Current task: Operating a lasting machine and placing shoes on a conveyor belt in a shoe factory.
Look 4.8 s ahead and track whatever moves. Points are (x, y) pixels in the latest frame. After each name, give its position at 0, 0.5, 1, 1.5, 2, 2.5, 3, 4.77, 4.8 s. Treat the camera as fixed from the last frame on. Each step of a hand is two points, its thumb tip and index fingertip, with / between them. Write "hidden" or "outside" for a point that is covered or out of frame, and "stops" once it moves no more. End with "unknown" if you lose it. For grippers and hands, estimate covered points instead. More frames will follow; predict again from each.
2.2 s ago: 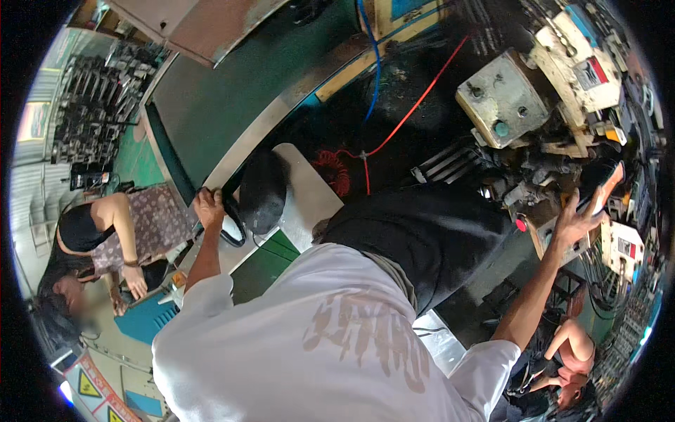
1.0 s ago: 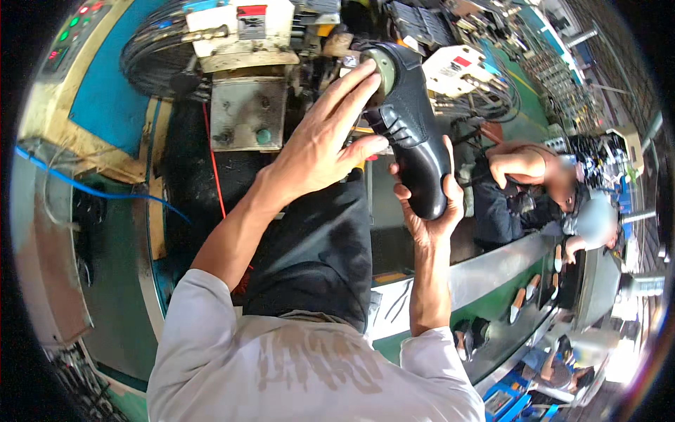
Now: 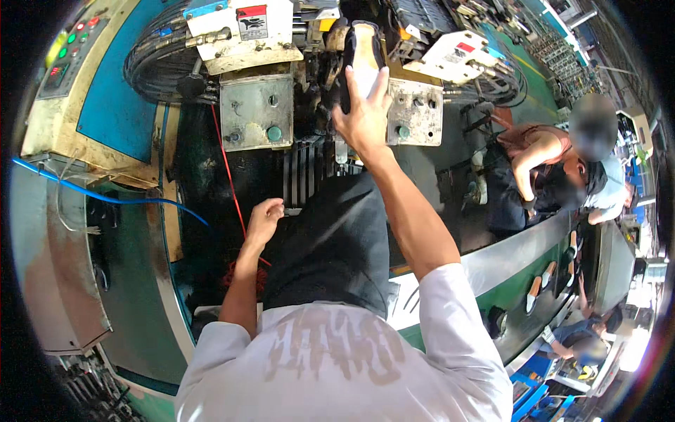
black lace-up shoe on last: (363, 65) (360, 47) (361, 22) (362, 12) (358, 11) (358, 11) (358, 11) hidden hidden
black shoe on last with tan and white sole: hidden hidden hidden hidden (446, 351) (435, 350) (428, 319) (373, 243) (372, 242)
left hand: (280, 208)/(282, 201) (291, 228)/(293, 222) (302, 218)/(302, 210) (316, 208)/(319, 198) (372, 248)/(383, 246) (370, 245)/(380, 246) (421, 268)/(433, 257) (370, 223)/(357, 203) (368, 222)/(354, 203)
right hand: (338, 107)/(349, 68) (336, 87)/(344, 52) (340, 48)/(345, 18) (338, 49)/(348, 18) (429, 349)/(435, 345) (426, 351)/(445, 356) (423, 321)/(430, 318) (352, 291)/(359, 259) (353, 291)/(359, 259)

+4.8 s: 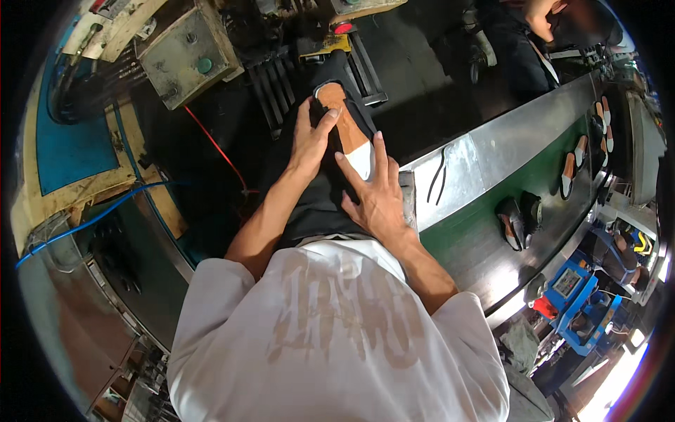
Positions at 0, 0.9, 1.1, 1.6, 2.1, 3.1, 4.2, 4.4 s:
black lace-up shoe on last: hidden outside outside (180, 81) (211, 134) (162, 142) (285, 348) hidden
black shoe on last with tan and white sole: (346, 131) (376, 31) outside outside outside outside stops
left hand: (335, 109)/(318, 95) outside outside (163, 103)/(197, 86) (201, 148)/(230, 130) (205, 152)/(183, 130) (239, 336)/(226, 341) (184, 208)/(177, 198)
right hand: (348, 197)/(338, 157) (377, 103)/(375, 58) (319, 26)/outside (247, 3)/outside (238, 1)/outside outside (305, 109)/(303, 102) (345, 116)/(342, 103)

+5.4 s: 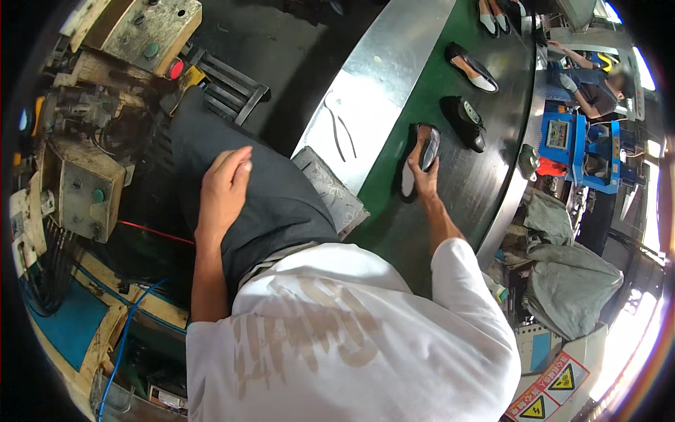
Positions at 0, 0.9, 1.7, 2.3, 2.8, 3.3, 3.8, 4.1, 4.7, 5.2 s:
black shoe on last with tan and white sole: hidden hidden hidden (62, 114) (83, 253) (137, 266) (126, 233) (127, 205) (143, 297) (280, 373)
black shoe on last with tan and white sole: (420, 161) (86, 302) (154, 206) (66, 120) hidden hidden hidden hidden hidden hidden
left hand: (242, 165)/(244, 150) (160, 235)/(133, 180) (174, 147)/(178, 139) (45, 118)/(61, 102) (90, 269)/(101, 224) (140, 272)/(151, 245) (134, 242)/(143, 221) (132, 214)/(140, 195) (160, 306)/(151, 289) (284, 371)/(293, 372)
right hand: (409, 160)/(433, 154) (232, 199)/(220, 129) (247, 199)/(211, 165) (186, 112)/(146, 85) (74, 129)/(46, 124) (74, 139)/(48, 132) unknown

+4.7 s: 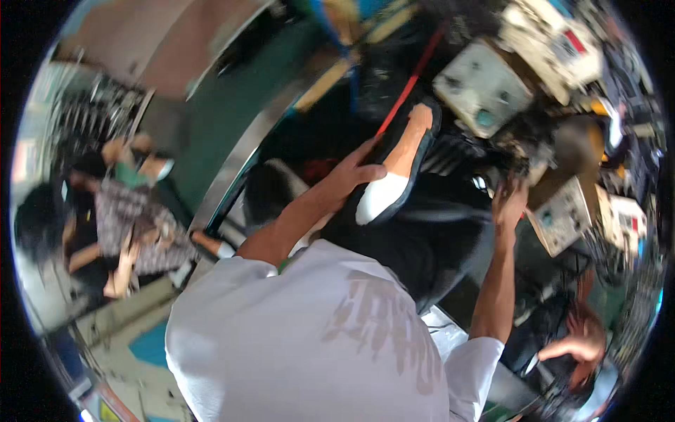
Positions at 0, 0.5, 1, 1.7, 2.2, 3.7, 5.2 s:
black shoe on last with tan and white sole: (398, 161) (210, 217) (226, 252) hidden hidden hidden hidden
black shoe on last with tan and white sole: (613, 124) (613, 124) (613, 124) (613, 124) (613, 124) (613, 124) (452, 146)
black shoe on last with tan and white sole: hidden hidden hidden (400, 391) (397, 380) (459, 258) (582, 150)
left hand: (377, 175)/(377, 143) (206, 215)/(195, 215) (214, 194)/(212, 187) (458, 264)/(463, 269) (453, 296)/(457, 300) (472, 214)/(470, 211) (422, 119)/(437, 141)
right hand: (498, 179)/(506, 166) (460, 195)/(459, 189) (448, 208)/(452, 200) (384, 389)/(398, 397) (387, 372)/(377, 376) (407, 283)/(423, 266) (538, 164)/(563, 143)

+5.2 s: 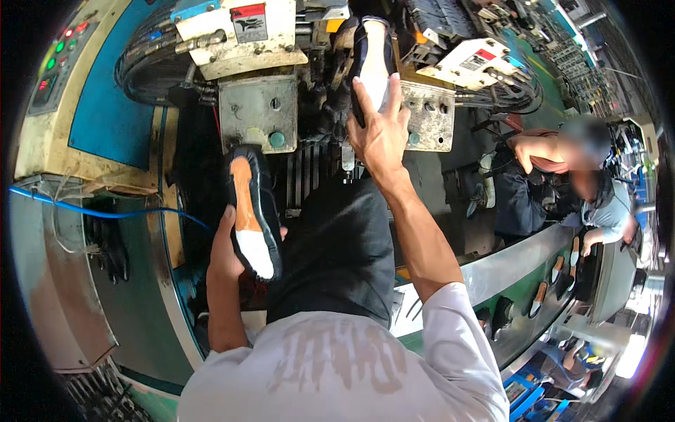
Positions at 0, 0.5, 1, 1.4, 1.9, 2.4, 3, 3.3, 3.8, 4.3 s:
black shoe on last with tan and white sole: (254, 213) (273, 230) (295, 198) (279, 215) (188, 353) (236, 396) hidden hidden hidden hidden
black shoe on last with tan and white sole: (374, 69) (369, 50) (364, 14) outside (362, 18) stops
black shoe on last with tan and white sole: (483, 320) (483, 320) (483, 320) (483, 320) (483, 320) (483, 320) (483, 320) (483, 320) (470, 330) (430, 342)
left hand: (228, 207)/(261, 200) (248, 221)/(275, 222) (275, 198)/(290, 200) (263, 216)/(276, 203) (180, 338)/(179, 328) (214, 386)/(222, 383) (149, 279)/(145, 269) (302, 215)/(312, 202) (316, 229)/(328, 226) (418, 277)/(426, 276)
right hand: (353, 122)/(354, 84) (352, 96)/(357, 62) (352, 30)/(353, 7) (347, 37)/(349, 10) (337, 201)/(335, 190) (335, 209)/(333, 201) (348, 232)/(347, 222) (445, 309)/(457, 300) (462, 333)/(480, 328) (428, 340)/(437, 343)

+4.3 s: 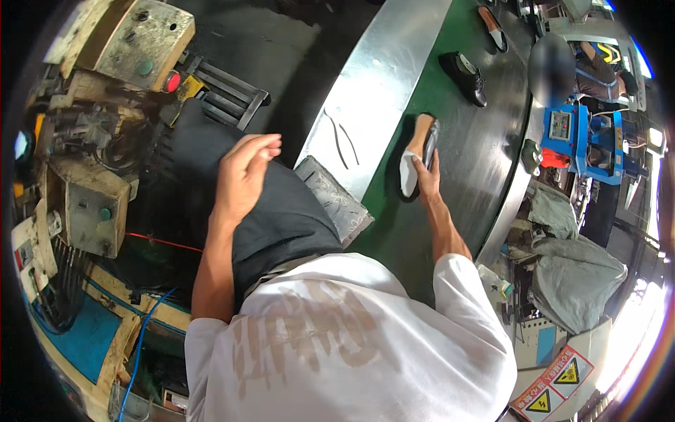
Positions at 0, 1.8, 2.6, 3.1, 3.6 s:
black shoe on last with tan and white sole: hidden hidden (85, 289) (147, 314) (165, 302)
black shoe on last with tan and white sole: (418, 156) (193, 167) hidden (26, 181) hidden
left hand: (264, 150)/(274, 135) (90, 196)/(95, 190) (95, 316)/(95, 254) (146, 317)/(153, 281) (161, 302)/(174, 271)
right hand: (412, 157)/(430, 148) (249, 199)/(221, 173) (76, 157)/(45, 162) (82, 163)/(52, 165) (67, 164)/(44, 162)

